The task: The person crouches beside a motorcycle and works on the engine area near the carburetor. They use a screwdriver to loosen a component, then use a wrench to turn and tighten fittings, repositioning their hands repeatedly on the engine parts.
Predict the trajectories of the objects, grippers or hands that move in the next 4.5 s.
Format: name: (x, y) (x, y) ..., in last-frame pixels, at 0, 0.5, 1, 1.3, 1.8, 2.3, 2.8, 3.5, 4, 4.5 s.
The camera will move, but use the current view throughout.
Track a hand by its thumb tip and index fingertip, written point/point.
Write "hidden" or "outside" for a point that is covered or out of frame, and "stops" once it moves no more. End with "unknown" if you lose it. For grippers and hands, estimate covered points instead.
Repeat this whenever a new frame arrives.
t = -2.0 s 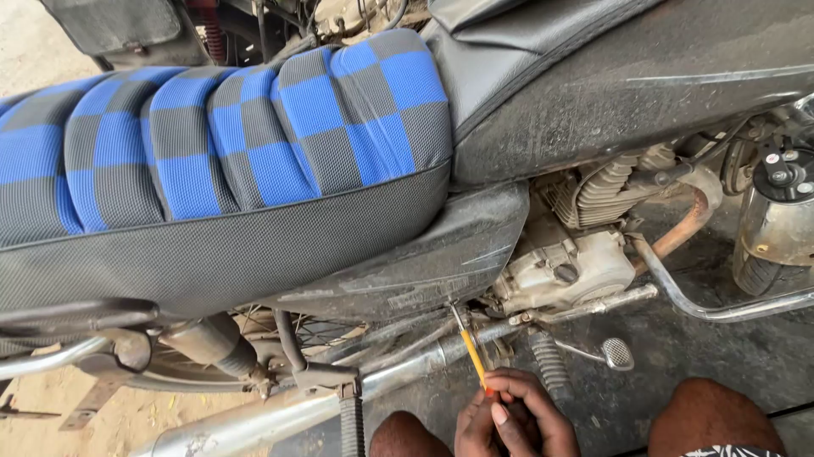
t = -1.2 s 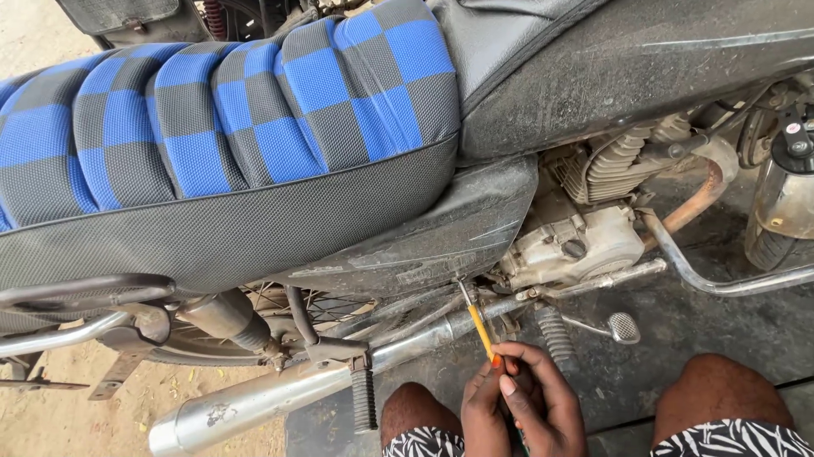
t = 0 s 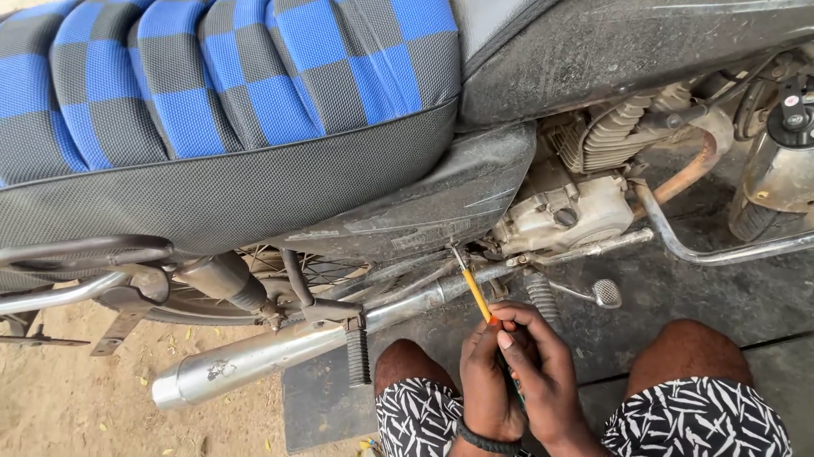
screwdriver with yellow shaft and green handle: (490, 321) (487, 321) (484, 319) (484, 319) (480, 325) (478, 326) (478, 327) stops
left hand: (496, 322)/(510, 328) (492, 321)/(509, 324) (487, 318)/(504, 327) (485, 319)/(501, 326) (481, 324)/(500, 337) (481, 324)/(498, 338) (481, 327)/(501, 344) (480, 330)/(500, 349) stops
right hand: (506, 335)/(494, 315) (506, 336)/(494, 312) (503, 337)/(494, 311) (505, 345)/(499, 305) (502, 344)/(496, 313) (504, 349)/(498, 322) stops

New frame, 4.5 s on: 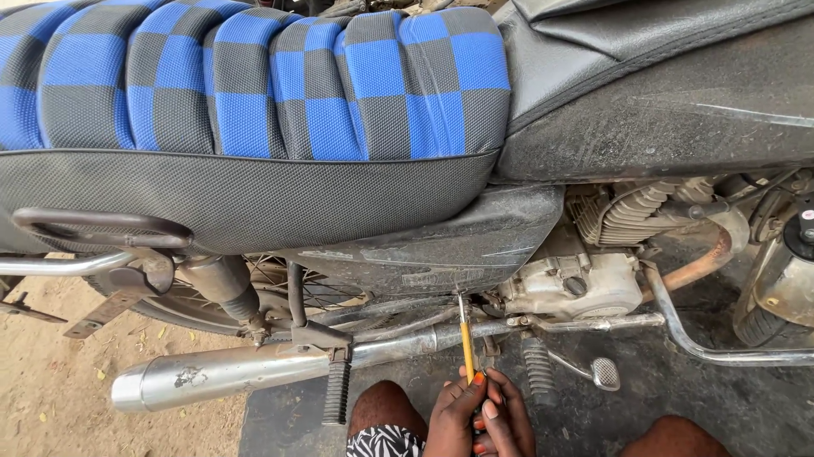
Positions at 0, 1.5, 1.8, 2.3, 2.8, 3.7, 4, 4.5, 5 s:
screwdriver with yellow shaft and green handle: (471, 377) (475, 372) (479, 373) (477, 363) (480, 354) (496, 362) (504, 353) stops
small metal screw: (459, 293) (462, 289) (466, 289) (462, 282) (466, 277) (479, 284) (488, 278) (482, 280) (483, 285)
left hand: (475, 374)/(491, 398) (482, 372)/(497, 396) (486, 371)/(502, 396) (487, 364)/(501, 384) (487, 351)/(500, 369) (502, 359)/(515, 371) (509, 347)/(524, 358) (503, 351)/(514, 363) (489, 353)/(504, 373)
right hand: (491, 403)/(492, 374) (497, 395)/(493, 369) (502, 394)/(498, 369) (500, 391)/(497, 367) (498, 374)/(498, 350) (525, 379)/(513, 358) (539, 400)/(523, 342) (500, 397)/(513, 351) (500, 387)/(532, 345)

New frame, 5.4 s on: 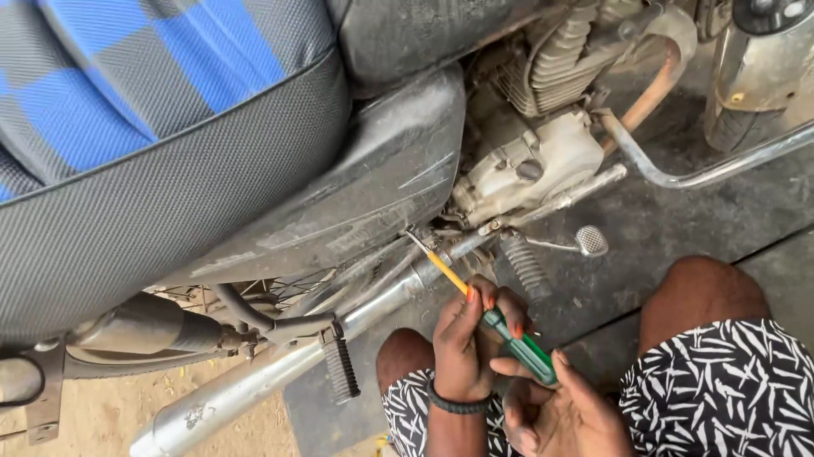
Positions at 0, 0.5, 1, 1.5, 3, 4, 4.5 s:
screwdriver with yellow shaft and green handle: (477, 301) (472, 303) (461, 307) (463, 306) (471, 307) (479, 312) (479, 316)
left hand: (470, 290)/(489, 308) (451, 285)/(453, 280) (436, 279)/(450, 271) (436, 277)/(446, 269) (439, 268)/(450, 268) (432, 264)/(451, 249) (381, 259)/(413, 234)
right hand: (560, 354)/(492, 364) (536, 376)/(507, 339) (545, 372)/(494, 349) (514, 386)/(485, 335) (494, 362)/(492, 328) (503, 369)/(497, 314) (511, 379)/(489, 335)

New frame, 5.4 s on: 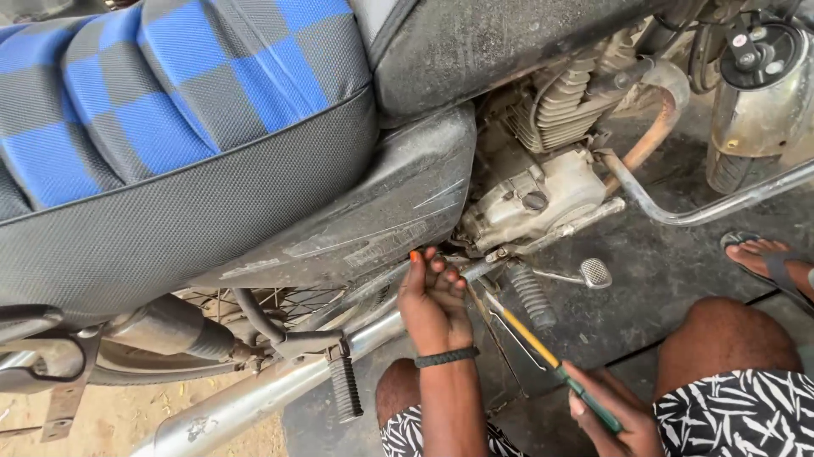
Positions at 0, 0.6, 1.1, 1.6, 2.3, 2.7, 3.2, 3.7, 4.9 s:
screwdriver with yellow shaft and green handle: (548, 357) (529, 383) (528, 382) (528, 385) (487, 299) (97, 267) outside outside (243, 341)
left hand: (414, 259)/(429, 254) (410, 262)/(432, 251) (409, 261)/(423, 256) (416, 263)/(429, 255) (430, 277)/(448, 265) (103, 274)/(162, 296) outside outside (256, 294)/(261, 302)
right hand: (576, 402)/(571, 365) (552, 412)/(545, 384) (550, 407)/(540, 383) (546, 403)/(538, 382) (497, 332)/(495, 302) (471, 163)/(481, 121) (424, 115)/(435, 112) (441, 117)/(442, 106) (556, 35)/(532, 77)

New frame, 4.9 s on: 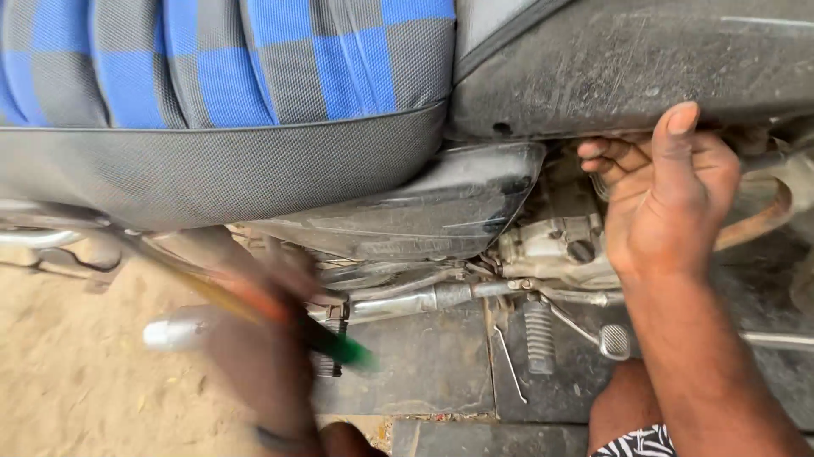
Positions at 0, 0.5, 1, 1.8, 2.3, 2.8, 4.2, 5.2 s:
screwdriver with yellow shaft and green handle: (248, 302) (463, 378) (451, 370) stops
dusty black motorcycle side cover: (420, 213) (420, 213) (420, 213) (435, 230) (421, 242) (431, 238) (389, 207) (396, 195)
left hand: (273, 265)/(277, 270) (466, 383)/(464, 400) (459, 392)/(455, 384) (395, 272)/(376, 250) (347, 299)/(351, 263) (370, 298)/(387, 245) (582, 127)/(571, 122) (546, 93)/(592, 155)
right hand: (684, 124)/(635, 154) (627, 141)/(590, 169) (650, 177)/(618, 180) (659, 163)/(639, 160) (656, 162)/(626, 166) (655, 147)/(624, 145) (666, 156)/(614, 161) (534, 185)/(536, 174)

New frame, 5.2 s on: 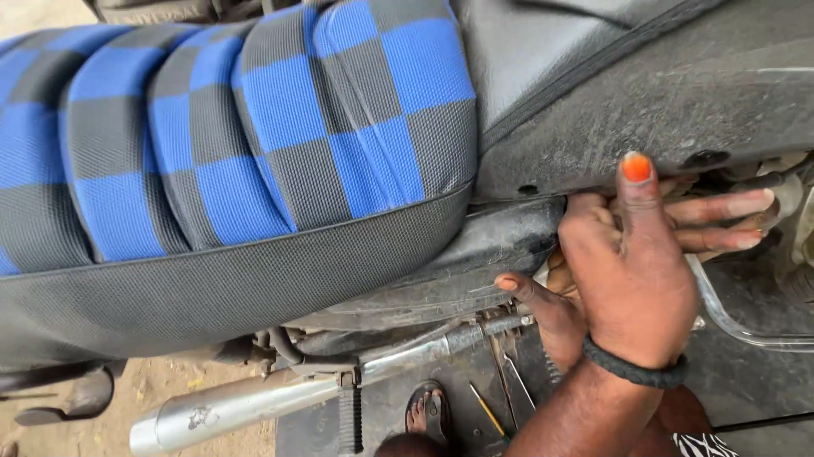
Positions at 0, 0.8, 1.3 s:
dusty black motorcycle side cover: (445, 279) (435, 298) (437, 291)
right hand: (599, 248)/(586, 226) (554, 221)/(608, 190) (510, 284)/(538, 216)

